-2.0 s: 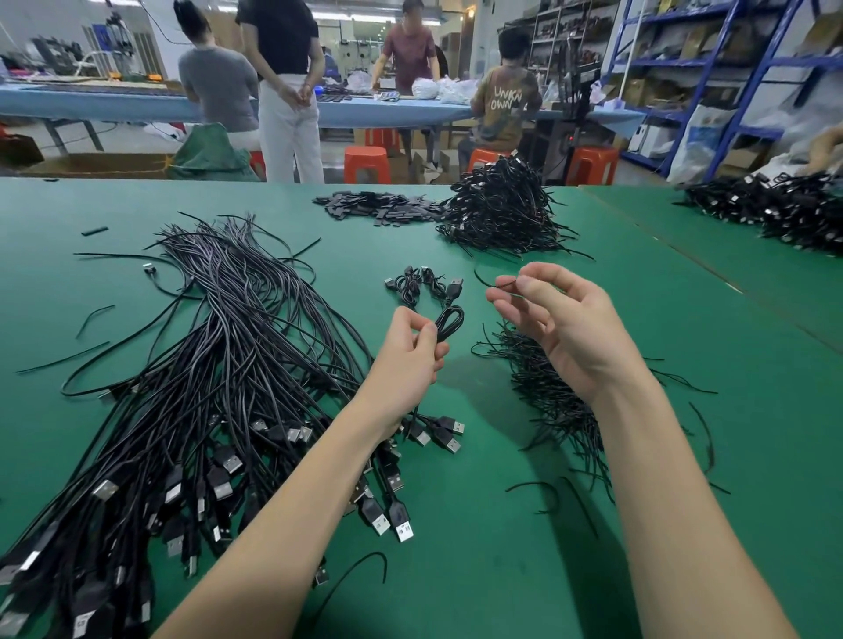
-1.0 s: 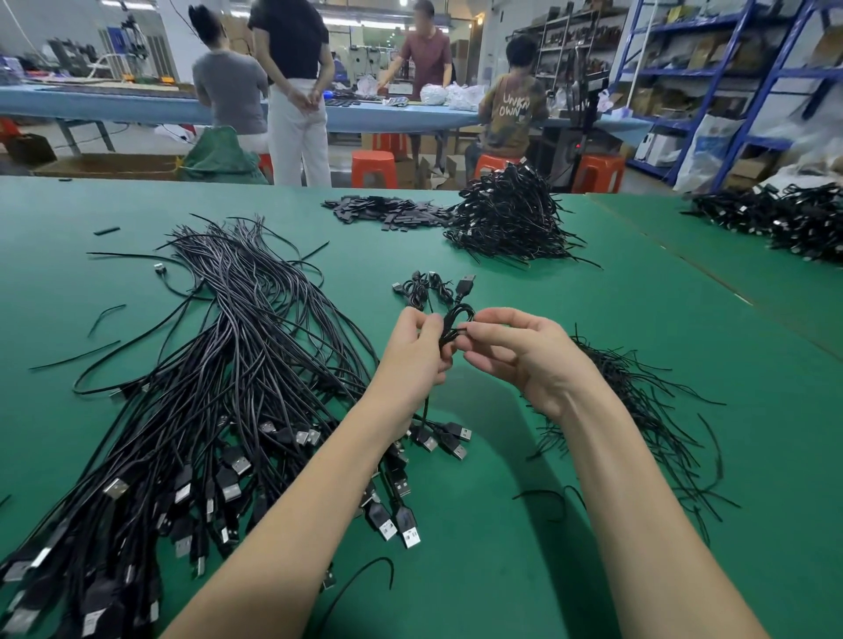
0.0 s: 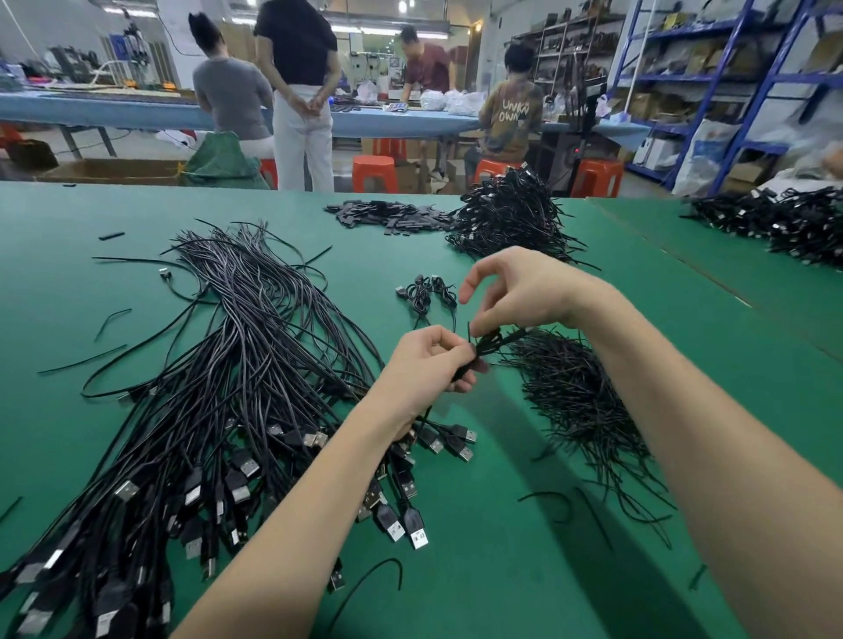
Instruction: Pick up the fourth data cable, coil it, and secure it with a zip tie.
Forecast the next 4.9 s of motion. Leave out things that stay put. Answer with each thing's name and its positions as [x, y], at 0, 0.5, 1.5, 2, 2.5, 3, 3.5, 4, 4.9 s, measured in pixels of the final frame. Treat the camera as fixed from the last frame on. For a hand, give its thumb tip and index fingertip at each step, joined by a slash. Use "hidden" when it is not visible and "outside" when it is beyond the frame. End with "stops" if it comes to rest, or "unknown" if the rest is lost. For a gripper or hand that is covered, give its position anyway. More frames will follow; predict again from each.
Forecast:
black USB data cable: [477, 353] [451, 333] [449, 330] [443, 326] [446, 330] [443, 334] [437, 338] [428, 326] [427, 325]
short black twist tie: [472, 339] [455, 319] [458, 323] [455, 328] [455, 325] [456, 327] [446, 338] [442, 321] [443, 323]
left hand: [468, 349]/[467, 355] [452, 326]/[457, 318] [456, 318]/[455, 319] [450, 324]/[446, 310] [449, 323]/[452, 316] [451, 321]/[454, 330] [446, 331]/[444, 323] [438, 314]/[432, 303] [435, 315]/[433, 305]
right hand: [473, 331]/[465, 307] [466, 324]/[463, 311] [461, 328]/[465, 322] [464, 337]/[463, 318] [460, 327]/[462, 326] [463, 328]/[459, 323] [455, 343]/[452, 340] [456, 327]/[457, 310] [447, 335]/[452, 325]

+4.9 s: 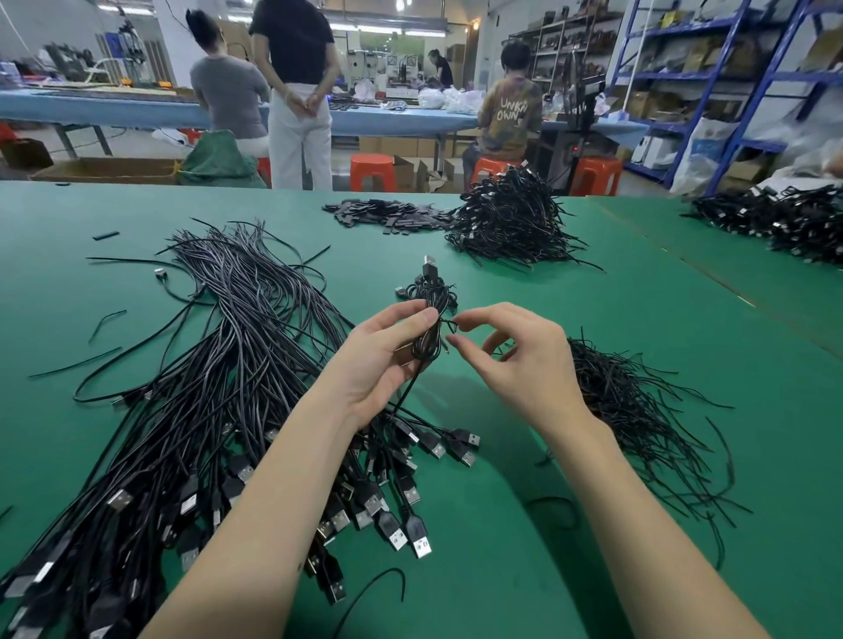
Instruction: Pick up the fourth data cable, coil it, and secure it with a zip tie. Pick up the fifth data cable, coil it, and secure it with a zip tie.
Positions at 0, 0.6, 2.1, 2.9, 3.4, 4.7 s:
black USB data cable: [429, 327] [426, 328] [445, 289] [432, 296] stops
black USB data cable: hidden hidden hidden hidden [447, 414] [474, 352]
left hand: [437, 316]/[435, 306] [435, 321]/[435, 311] [453, 294]/[440, 278] [452, 361]/[456, 368] [441, 405]/[444, 409] [480, 325]/[511, 372]
right hand: [450, 336]/[454, 327] [449, 341]/[451, 337] [448, 366]/[442, 390] [467, 358]/[459, 369] [473, 354]/[466, 365] [501, 325]/[498, 323]

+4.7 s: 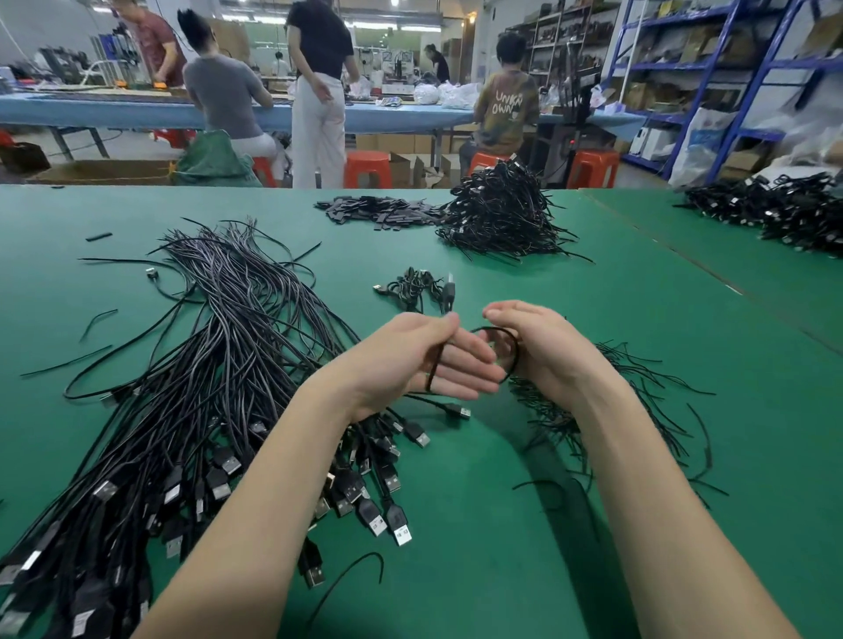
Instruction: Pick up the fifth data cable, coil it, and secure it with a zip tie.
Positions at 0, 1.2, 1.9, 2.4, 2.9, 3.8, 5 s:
black USB data cable: [454, 343] [462, 350] [438, 335] [407, 314] [450, 343] [412, 318] [440, 326]
left hand: [457, 315]/[489, 361] [459, 322]/[488, 360] [424, 290]/[458, 316] [402, 270]/[454, 279] [448, 314]/[474, 349] [390, 276]/[417, 291] [422, 276]/[426, 311]
right hand: [482, 316]/[479, 314] [487, 310]/[481, 302] [432, 325]/[421, 309] [426, 358]/[462, 367] [486, 308]/[474, 300] [454, 372]/[456, 375] [449, 327]/[435, 325]

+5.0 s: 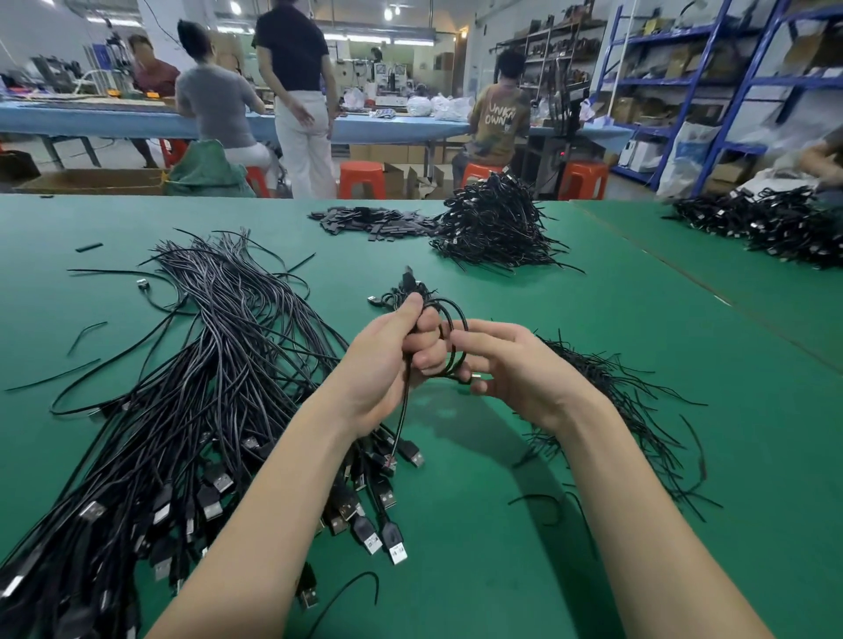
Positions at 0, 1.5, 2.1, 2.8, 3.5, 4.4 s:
black USB data cable: [435, 340] [467, 355] [432, 348] [428, 350] [434, 351] [433, 344]
short black twist tie: hidden hidden hidden [507, 351] [453, 306] [442, 342]
left hand: [417, 289]/[421, 325] [453, 337]/[455, 340] [422, 354]/[423, 344] [416, 354]/[417, 343] [422, 349]/[426, 345] [421, 322]/[425, 338]
right hand: [444, 341]/[430, 339] [460, 321]/[471, 338] [520, 389]/[513, 386] [508, 351]/[510, 348] [459, 304]/[464, 296] [450, 337]/[450, 334]

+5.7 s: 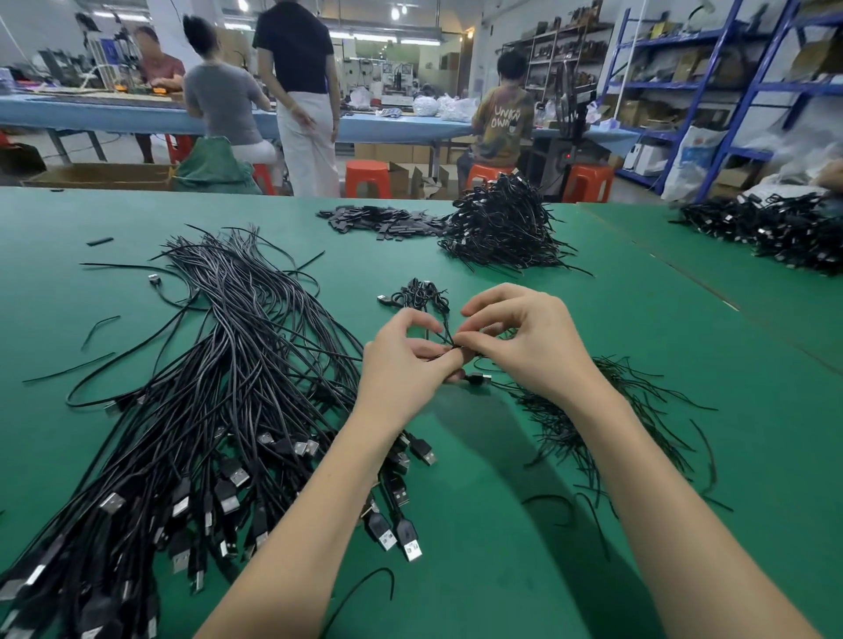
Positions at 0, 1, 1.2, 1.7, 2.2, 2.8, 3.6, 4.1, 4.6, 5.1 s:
black USB data cable: [450, 350] [440, 352] [448, 352] [443, 338] [434, 340] [427, 337] [429, 341] [425, 344] [423, 350] [422, 355]
short black twist tie: [449, 339] [449, 339] [456, 342] [454, 346] [447, 340] [443, 337] [445, 340] [442, 342] [440, 350] [436, 358]
left hand: [471, 349]/[440, 332] [443, 352]/[436, 335] [465, 357]/[450, 344] [453, 344]/[426, 329] [444, 333]/[421, 324] [435, 328]/[414, 321] [436, 335]/[413, 329] [435, 337]/[413, 330] [432, 342]/[411, 338] [432, 349]/[413, 345]
right hand: [459, 336]/[459, 338] [450, 338]/[458, 352] [461, 343]/[463, 347] [450, 343]/[450, 349] [448, 347]/[450, 333] [447, 351]/[449, 333] [449, 345]/[456, 334] [446, 353]/[450, 359] [446, 358]/[447, 352] [434, 365]/[440, 358]

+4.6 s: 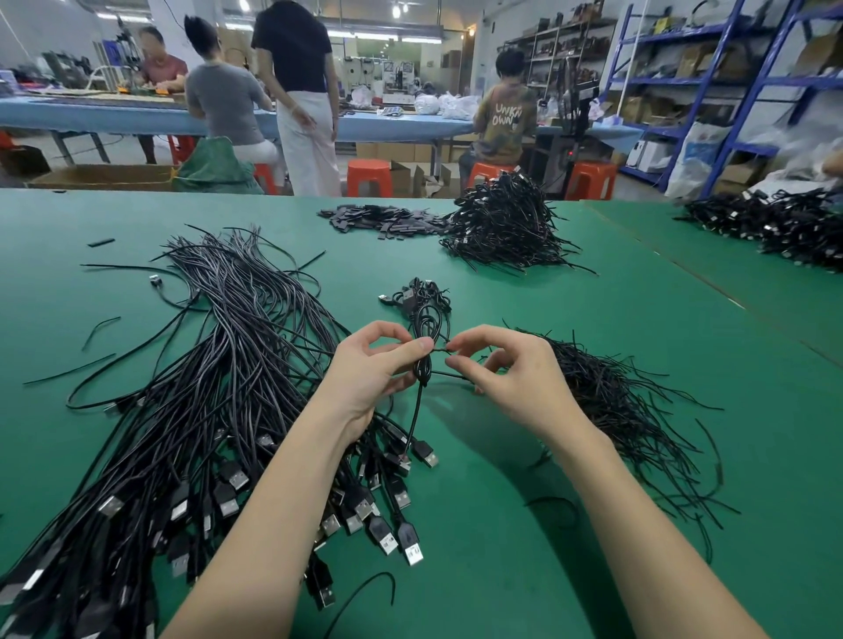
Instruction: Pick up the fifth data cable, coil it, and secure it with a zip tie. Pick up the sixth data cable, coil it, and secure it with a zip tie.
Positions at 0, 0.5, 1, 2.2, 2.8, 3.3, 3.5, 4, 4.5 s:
black USB data cable: [424, 350] [423, 356] [430, 348] [436, 297] [436, 297] [436, 297] [436, 297] [436, 297] hidden
black USB data cable: [445, 374] [445, 374] [445, 374] [455, 381] [479, 376] [466, 377] [481, 389] [483, 353] [446, 341]
left hand: [433, 342]/[412, 338] [433, 349]/[414, 345] [440, 344]/[416, 340] [449, 324]/[446, 331] [475, 331]/[489, 372] [407, 295]/[419, 305] [385, 289]/[393, 295] [451, 303]/[472, 354] [390, 272]/[448, 275]
right hand: [447, 358]/[448, 352] [435, 366]/[441, 358] [451, 337]/[453, 347] [457, 377]/[459, 379] [500, 304]/[481, 315] [470, 392]/[457, 398] [479, 409]/[441, 404] [513, 326]/[500, 309] [456, 407]/[455, 394]

